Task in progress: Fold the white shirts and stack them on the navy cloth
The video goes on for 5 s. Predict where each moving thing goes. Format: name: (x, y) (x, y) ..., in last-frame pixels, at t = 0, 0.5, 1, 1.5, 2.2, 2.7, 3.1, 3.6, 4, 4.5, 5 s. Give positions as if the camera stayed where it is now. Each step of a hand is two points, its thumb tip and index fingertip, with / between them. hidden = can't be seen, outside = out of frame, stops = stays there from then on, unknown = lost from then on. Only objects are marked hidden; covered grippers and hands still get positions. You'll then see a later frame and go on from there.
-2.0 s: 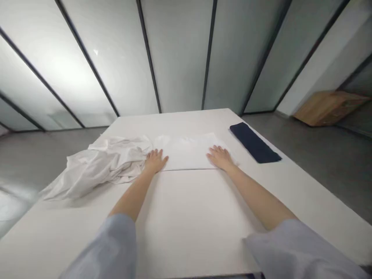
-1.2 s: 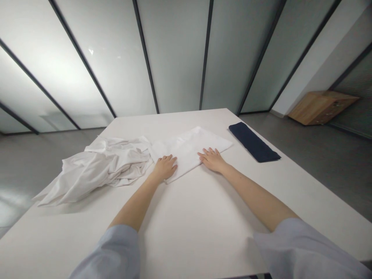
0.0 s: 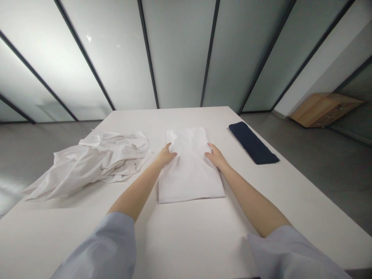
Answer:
white shirt: (189, 162) (190, 161) (188, 164) (189, 162) (189, 156) (184, 137) (182, 150) (183, 148) (182, 151) (182, 154) (183, 157)
left hand: (176, 154)/(170, 144) (178, 151)/(179, 150) (171, 153)/(168, 142) (174, 156)/(174, 149) (171, 141)/(171, 139) (165, 152)/(167, 147) (164, 165)/(169, 156) (160, 159)/(164, 157) (158, 164)/(165, 155) (160, 153)/(162, 152) (159, 155)/(156, 148)
right hand: (206, 153)/(206, 144) (207, 153)/(205, 145) (209, 156)/(204, 146) (210, 157)/(205, 148) (214, 140)/(211, 137) (207, 151)/(203, 148) (204, 165)/(198, 156) (208, 160)/(201, 154) (206, 163)/(200, 157) (206, 154)/(203, 155) (204, 154)/(206, 146)

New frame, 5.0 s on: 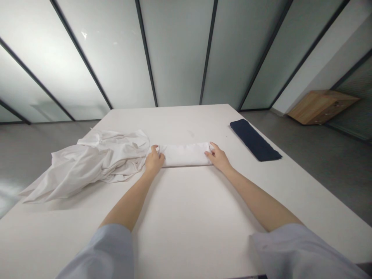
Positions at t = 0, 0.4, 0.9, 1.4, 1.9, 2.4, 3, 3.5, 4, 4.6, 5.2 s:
white shirt: (184, 155) (186, 155) (185, 156) (181, 155) (187, 155) (188, 159) (236, 153) (252, 136) (253, 138) (258, 137) (258, 137)
left hand: (160, 154)/(157, 147) (167, 152)/(166, 141) (183, 154)/(178, 147) (158, 148)/(158, 145) (155, 147)/(154, 145) (156, 149)/(154, 145) (157, 149)/(154, 145) (156, 149)/(154, 146) (157, 150)/(154, 146) (162, 151)/(163, 152) (165, 153)/(167, 155)
right hand: (206, 152)/(207, 144) (203, 153)/(203, 144) (189, 154)/(190, 146) (192, 154)/(196, 149) (188, 152)/(193, 148) (190, 156)/(193, 151) (235, 149)/(237, 145) (254, 127)/(259, 129) (253, 131)/(260, 134) (216, 146)/(219, 136) (205, 155)/(204, 150)

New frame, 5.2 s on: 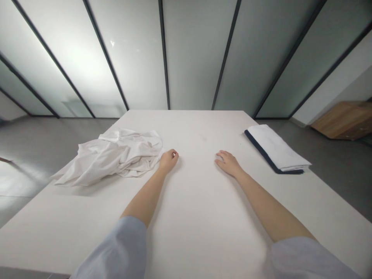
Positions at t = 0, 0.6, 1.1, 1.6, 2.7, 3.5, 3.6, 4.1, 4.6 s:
white shirt: (116, 153) (116, 153) (116, 153) (132, 142) (190, 144) (203, 146) (203, 146) (204, 161) (203, 167)
left hand: (176, 154)/(178, 156) (175, 154)/(176, 154) (152, 153)/(144, 139) (120, 127)/(121, 128) (159, 150)/(155, 152) (192, 161)/(187, 158) (191, 162)/(187, 156) (185, 148)/(179, 143) (194, 156)/(189, 149)
right hand: (216, 160)/(216, 155) (216, 160)/(215, 155) (216, 160)/(214, 155) (215, 159)/(213, 155) (204, 164)/(207, 153) (218, 153)/(217, 151) (218, 154)/(222, 152) (207, 163)/(205, 157) (208, 163)/(212, 161)

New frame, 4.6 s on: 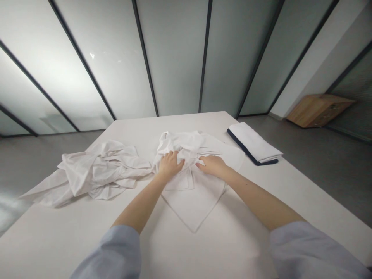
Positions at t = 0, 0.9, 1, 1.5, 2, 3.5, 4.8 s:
white shirt: (193, 169) (190, 170) (190, 170) (189, 171) (188, 173) (190, 168) (194, 178)
left hand: (182, 159)/(177, 153) (177, 156)/(179, 157) (171, 151)/(174, 155) (168, 149)/(170, 155) (190, 167)/(186, 150) (141, 146)/(138, 139) (171, 151)/(167, 146)
right hand: (196, 164)/(199, 162) (207, 162)/(207, 158) (208, 163)/(207, 157) (210, 162)/(213, 151) (200, 156)/(202, 161) (252, 129)/(250, 128) (207, 171)/(207, 164)

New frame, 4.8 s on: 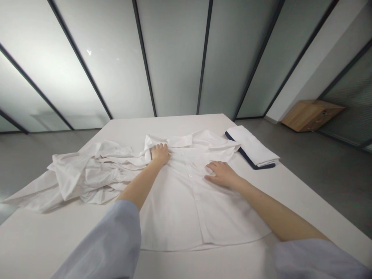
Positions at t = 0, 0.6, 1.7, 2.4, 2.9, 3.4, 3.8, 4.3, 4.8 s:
white shirt: (192, 182) (189, 186) (187, 180) stops
left hand: (169, 154)/(165, 148) (172, 152)/(165, 138) (174, 149)/(168, 145) (165, 152)/(158, 147) (173, 161)/(168, 155) (168, 160)/(164, 154) (167, 161)/(165, 155) (181, 161)/(182, 163) (169, 156)/(171, 152)
right hand: (205, 175)/(205, 167) (187, 144)/(187, 142) (188, 158)/(191, 151) (188, 158)/(190, 152) (201, 163)/(201, 157) (201, 159)/(202, 155) (205, 156)/(204, 157) (199, 149)/(197, 149) (197, 163)/(194, 161)

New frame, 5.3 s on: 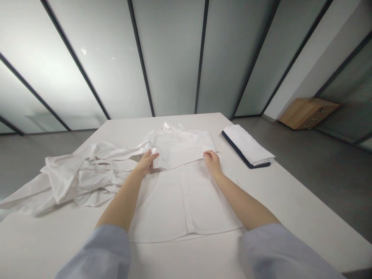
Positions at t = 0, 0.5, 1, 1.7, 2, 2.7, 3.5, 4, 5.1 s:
left hand: (159, 154)/(158, 150) (151, 162)/(143, 154) (138, 178)/(134, 171) (137, 188)/(137, 188) (141, 193)/(133, 201) (140, 193)/(135, 200) (169, 173)/(166, 163) (167, 173)/(166, 166) (171, 171)/(166, 159)
right hand: (205, 154)/(203, 155) (206, 153)/(204, 154) (213, 152)/(212, 149) (213, 145)/(211, 147) (217, 145)/(216, 143) (219, 144)/(218, 139) (207, 141)/(207, 141) (208, 138)/(208, 137) (198, 159)/(201, 152)

